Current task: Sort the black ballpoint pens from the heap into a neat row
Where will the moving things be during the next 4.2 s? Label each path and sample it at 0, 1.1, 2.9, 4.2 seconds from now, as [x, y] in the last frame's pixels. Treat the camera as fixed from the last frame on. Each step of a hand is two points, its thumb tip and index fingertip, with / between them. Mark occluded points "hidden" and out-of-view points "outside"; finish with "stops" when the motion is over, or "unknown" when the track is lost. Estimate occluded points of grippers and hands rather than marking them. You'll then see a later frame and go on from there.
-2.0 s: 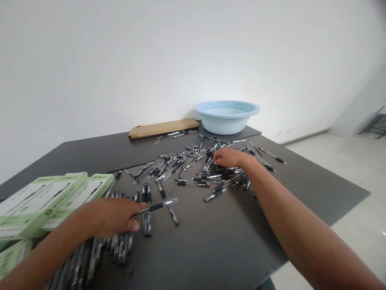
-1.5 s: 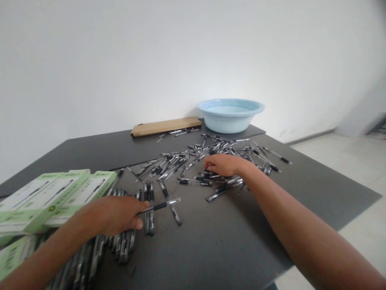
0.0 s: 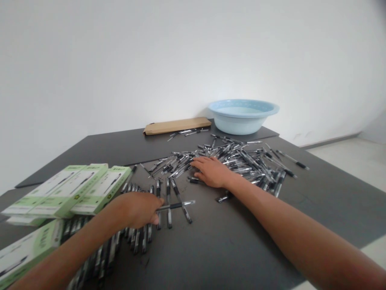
left hand: [154, 220]/[161, 206] [155, 226]/[161, 215] [154, 228]/[160, 217] [151, 226]/[159, 215]
right hand: [196, 174]/[189, 165] [187, 174]/[184, 168] [185, 175]/[181, 164] [214, 149]/[211, 149]

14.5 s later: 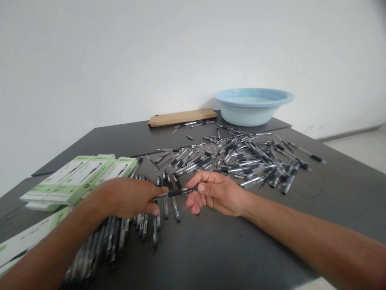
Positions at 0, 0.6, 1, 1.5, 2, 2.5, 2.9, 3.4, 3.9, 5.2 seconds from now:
left hand: [153, 209]/[166, 194] [156, 211]/[167, 200] [155, 210]/[164, 199] [156, 210]/[167, 197] [153, 206]/[163, 193] [154, 206]/[165, 188] [159, 208]/[168, 194] [158, 209]/[167, 194] [159, 207]/[170, 187] [168, 216]/[171, 178]
right hand: [199, 186]/[190, 187] [192, 195]/[199, 197] [195, 191]/[202, 196] [192, 193]/[198, 197] [190, 191]/[196, 197] [191, 190]/[197, 195] [193, 195]/[191, 181] [193, 194]/[194, 194] [194, 196]/[195, 198] [192, 194]/[189, 191]

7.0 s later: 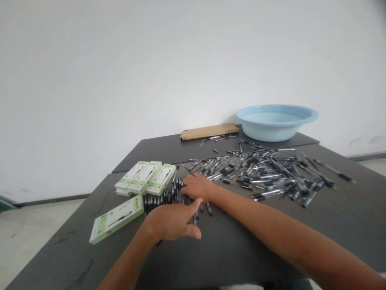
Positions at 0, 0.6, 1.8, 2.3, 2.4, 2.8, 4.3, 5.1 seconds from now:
left hand: [200, 235]/[199, 199] [199, 242]/[201, 207] [188, 217]/[191, 196] [187, 216]/[190, 196] [186, 217]/[190, 197] [186, 217]/[190, 200] [185, 219]/[190, 204] [187, 223]/[194, 207]
right hand: [187, 196]/[186, 194] [188, 196]/[185, 192] [243, 161]/[241, 162] [236, 169]/[234, 169] [236, 170]/[234, 169] [236, 167]/[235, 169] [232, 167]/[229, 167] [227, 170]/[225, 171]

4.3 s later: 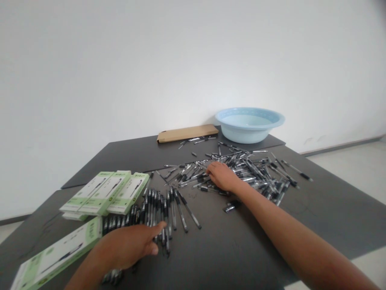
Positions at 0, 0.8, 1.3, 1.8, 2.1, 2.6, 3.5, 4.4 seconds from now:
black ballpoint pen: hidden hidden hidden [203, 182] [203, 181] [197, 200] [193, 196] [178, 189]
left hand: [153, 248]/[162, 223] [155, 255]/[167, 227] [156, 260]/[170, 231] unknown
right hand: [210, 175]/[208, 174] [205, 178]/[204, 178] [206, 178]/[205, 178] [208, 175]/[207, 173] [211, 176]/[208, 174] [210, 201]/[205, 197] [197, 199]/[196, 194] [218, 176]/[216, 176]

